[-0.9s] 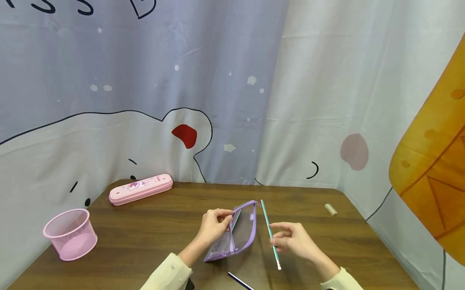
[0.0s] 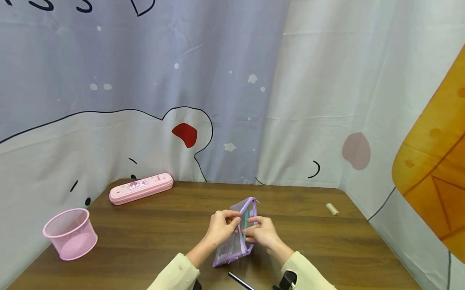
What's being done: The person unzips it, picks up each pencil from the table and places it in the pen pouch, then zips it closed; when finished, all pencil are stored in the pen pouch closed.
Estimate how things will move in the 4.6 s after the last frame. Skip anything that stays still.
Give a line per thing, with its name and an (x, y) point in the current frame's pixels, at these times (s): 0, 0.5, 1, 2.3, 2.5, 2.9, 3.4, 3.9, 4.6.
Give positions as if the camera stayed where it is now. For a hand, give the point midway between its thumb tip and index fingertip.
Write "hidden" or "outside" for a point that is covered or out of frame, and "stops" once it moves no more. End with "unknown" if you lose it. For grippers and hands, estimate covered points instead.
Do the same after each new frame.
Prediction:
purple mesh pen pouch: (237, 237) (237, 234) (236, 232) (232, 229) (232, 229) (232, 231) (233, 234) (233, 231) (242, 239)
dark blue striped pencil: (242, 282) (242, 282) (242, 282) (260, 232) (251, 229) (242, 225) (240, 225) hidden hidden
left hand: (238, 215) (235, 213) (233, 212) (228, 209) (229, 208) (233, 211) (234, 213) (230, 212) (235, 221)
right hand: (242, 224) (246, 231) (257, 286) (252, 225) (245, 220) (238, 216) (237, 219) (245, 218) (266, 219)

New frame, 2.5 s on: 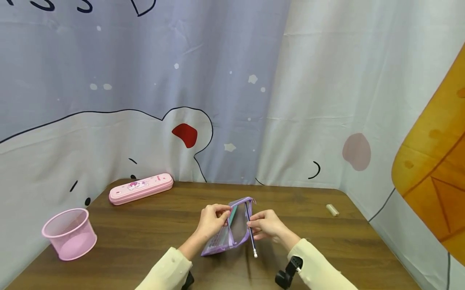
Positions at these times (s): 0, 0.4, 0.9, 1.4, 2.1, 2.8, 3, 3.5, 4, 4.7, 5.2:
purple mesh pen pouch: (231, 230) (231, 232) (232, 235) (233, 232) (241, 240) (240, 236) (241, 231) (239, 231) (243, 229) (230, 231) (229, 236)
dark blue striped pencil: (251, 230) (242, 226) (240, 226) hidden hidden hidden hidden hidden hidden hidden hidden
left hand: (229, 209) (232, 212) (234, 214) (230, 213) (234, 221) (217, 240) (214, 235) (208, 218) (231, 215) (275, 223) (264, 227)
right hand: (245, 221) (238, 217) (236, 219) (245, 219) (265, 219) (266, 223) (267, 220) (269, 222) (268, 225) (263, 230) (258, 232)

